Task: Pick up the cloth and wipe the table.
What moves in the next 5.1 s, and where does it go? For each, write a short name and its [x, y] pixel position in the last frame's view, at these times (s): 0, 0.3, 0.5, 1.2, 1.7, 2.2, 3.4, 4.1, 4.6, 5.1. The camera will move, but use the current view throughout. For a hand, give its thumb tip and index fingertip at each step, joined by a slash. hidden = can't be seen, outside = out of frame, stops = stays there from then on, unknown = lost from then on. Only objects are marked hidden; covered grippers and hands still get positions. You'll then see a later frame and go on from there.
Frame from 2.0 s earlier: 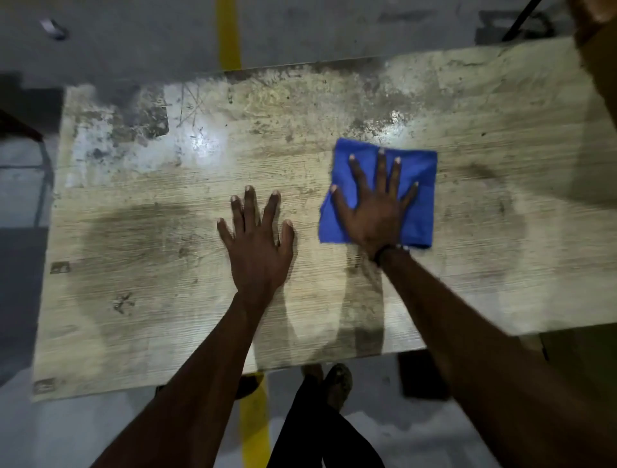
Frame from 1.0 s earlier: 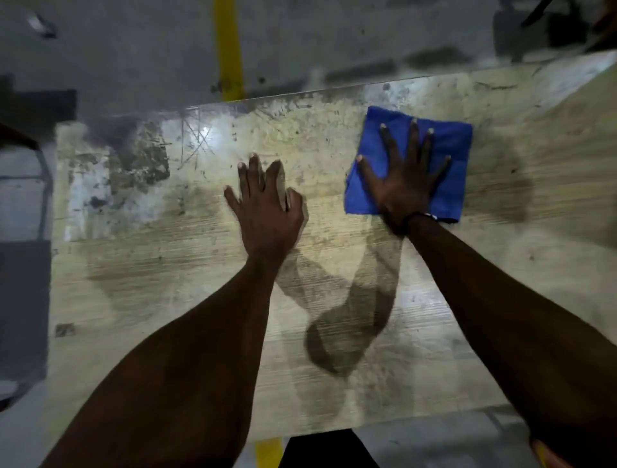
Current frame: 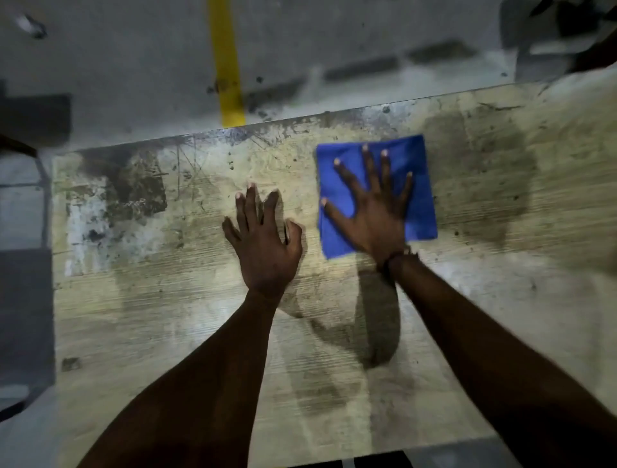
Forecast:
blue cloth: [376, 196] [361, 185] [358, 197] [378, 138] [362, 151] [373, 161] [367, 266] [385, 244] [389, 323] [449, 388]
left hand: [288, 222]/[271, 194] [288, 222]/[272, 195] [287, 223]/[271, 195] [287, 222]/[272, 192] [287, 222]/[271, 192] [287, 222]/[271, 193] [286, 223]/[272, 194] [287, 223]/[271, 195] [287, 224]/[271, 195] [348, 336]/[325, 303]
right hand: [327, 201]/[344, 161] [313, 189]/[331, 148] [312, 210]/[323, 170] [328, 125]/[352, 98] [313, 152]/[331, 115] [323, 167]/[343, 127] [317, 271]/[334, 231] [335, 244]/[357, 205] [337, 321]/[358, 281] [394, 385]/[414, 342]

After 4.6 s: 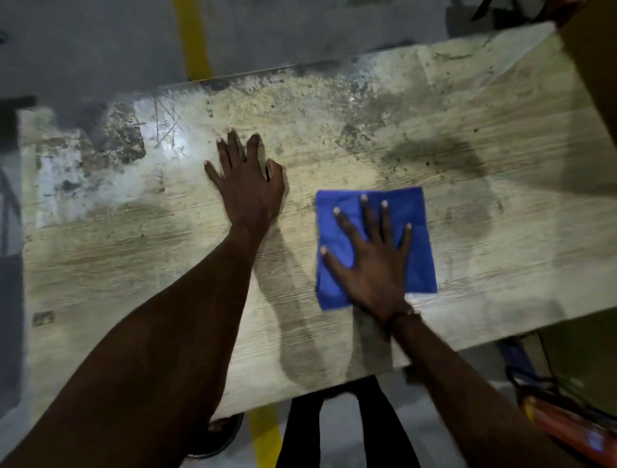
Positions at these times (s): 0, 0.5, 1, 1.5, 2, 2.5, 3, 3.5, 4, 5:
blue cloth: [375, 246] [436, 299] [478, 294] [457, 282] [456, 276] [442, 249] [446, 231] [446, 200] [436, 167] [429, 96]
left hand: [269, 163]/[252, 138] [337, 265]/[312, 234] [367, 215]/[345, 187] [368, 212]/[346, 185] [367, 213]/[346, 185] [369, 213]/[346, 184] [367, 214]/[345, 184] [368, 212]/[343, 182] [351, 141]/[331, 118] [351, 140]/[330, 114]
right hand: [325, 251]/[342, 211] [385, 305]/[400, 262] [429, 306]/[439, 262] [414, 301]/[418, 254] [409, 291]/[415, 245] [397, 261]/[405, 215] [400, 240]/[410, 196] [400, 208]/[412, 166] [391, 174]/[405, 135] [385, 93]/[403, 65]

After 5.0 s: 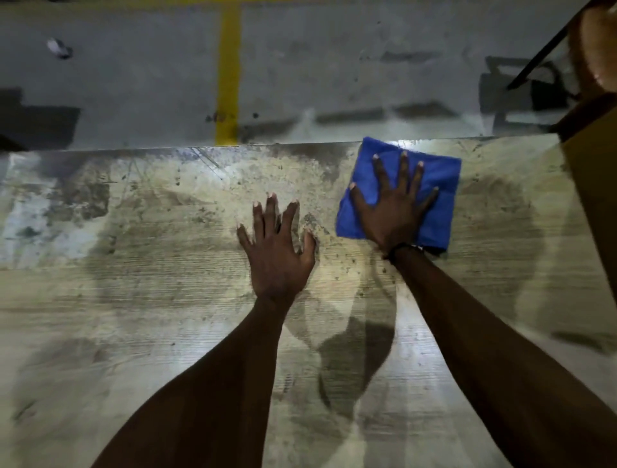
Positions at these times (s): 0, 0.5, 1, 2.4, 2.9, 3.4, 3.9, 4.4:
blue cloth: [401, 197] [389, 190] [370, 175] [392, 249] [409, 289] [422, 324] [520, 394] [569, 401]
left hand: [307, 232]/[292, 201] [307, 232]/[290, 201] [307, 232]/[291, 201] [299, 233]/[286, 203] [303, 312]/[283, 275] [304, 318]/[283, 279] [362, 378]/[349, 338] [419, 321]/[403, 287]
right hand: [354, 187]/[380, 160] [342, 182]/[367, 154] [327, 167]/[350, 139] [340, 245]/[366, 209] [353, 281]/[383, 245] [365, 314]/[394, 276] [458, 383]/[480, 341] [505, 393]/[526, 348]

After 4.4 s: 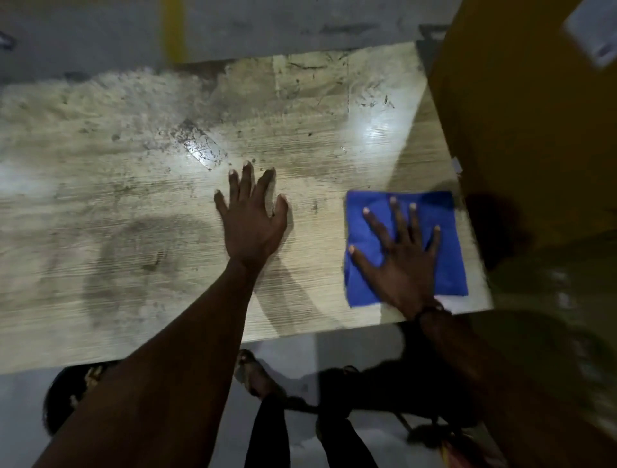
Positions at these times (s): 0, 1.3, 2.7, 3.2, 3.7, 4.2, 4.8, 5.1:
blue cloth: [404, 247] [346, 274] [324, 157] [319, 128] [307, 92] [303, 76] [331, 102] [314, 158]
left hand: [280, 197]/[268, 171] [279, 196]/[266, 170] [259, 121]/[246, 102] stops
right hand: [354, 250]/[372, 210] [299, 292]/[307, 247] [284, 174]/[290, 134] [276, 138]/[290, 103] [270, 106]/[279, 73] [262, 81]/[274, 53] [289, 107]/[304, 78] [273, 162]/[284, 128]

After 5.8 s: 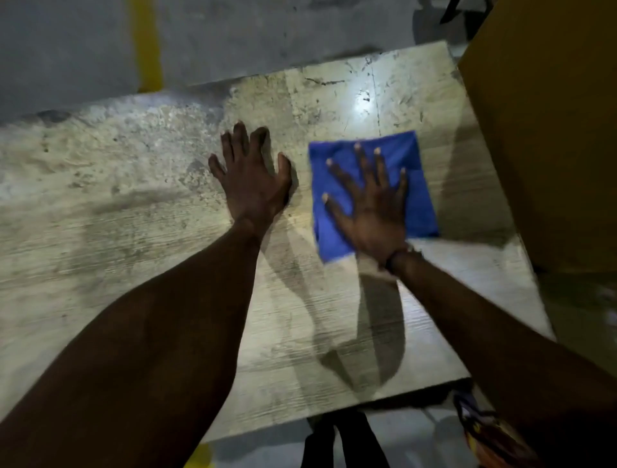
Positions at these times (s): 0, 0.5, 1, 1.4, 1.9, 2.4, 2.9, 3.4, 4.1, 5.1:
blue cloth: [372, 193] [380, 279] [417, 326] [424, 309] [493, 317] [503, 297] [488, 306] [446, 293] [504, 267] [454, 210]
left hand: [280, 156]/[262, 132] [278, 158]/[260, 134] [292, 280]/[268, 246] [356, 244]/[336, 207] [359, 224]/[335, 196] [362, 224]/[339, 196] [361, 224]/[338, 195] [357, 224]/[337, 195] [360, 223]/[339, 195] [350, 139]/[328, 115]
right hand: [328, 195]/[335, 159] [334, 282]/[341, 244] [373, 326]/[380, 286] [377, 315]/[382, 273] [446, 318]/[453, 276] [459, 303]/[461, 263] [445, 315]/[445, 274] [405, 313]/[399, 271] [457, 271]/[460, 232] [411, 218]/[414, 180]

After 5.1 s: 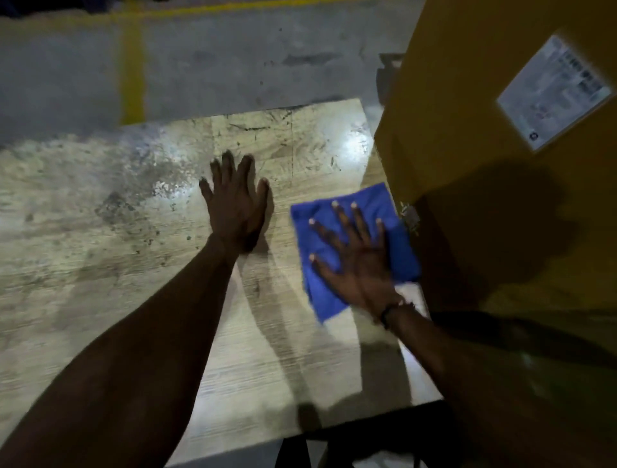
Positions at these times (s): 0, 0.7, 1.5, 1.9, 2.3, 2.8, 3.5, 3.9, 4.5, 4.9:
blue cloth: [355, 248] [357, 168] [318, 152] [321, 135] [328, 153] [311, 165] [283, 165] [222, 224] [231, 282] [200, 352]
left hand: [261, 179]/[244, 158] [261, 180]/[243, 155] [261, 180]/[239, 159] [257, 180]/[238, 159] [258, 183]/[238, 159] [155, 173]/[140, 148] [125, 172]/[109, 148] [111, 190]/[107, 165] [83, 289]/[73, 253] [86, 321]/[75, 281]
right hand: [316, 255]/[318, 218] [326, 164]/[338, 137] [280, 155]/[291, 124] [283, 132]/[296, 107] [289, 149]/[304, 122] [271, 159]/[289, 133] [243, 153]/[267, 132] [182, 228]/[194, 193] [188, 283]/[204, 245] [153, 357]/[166, 313]

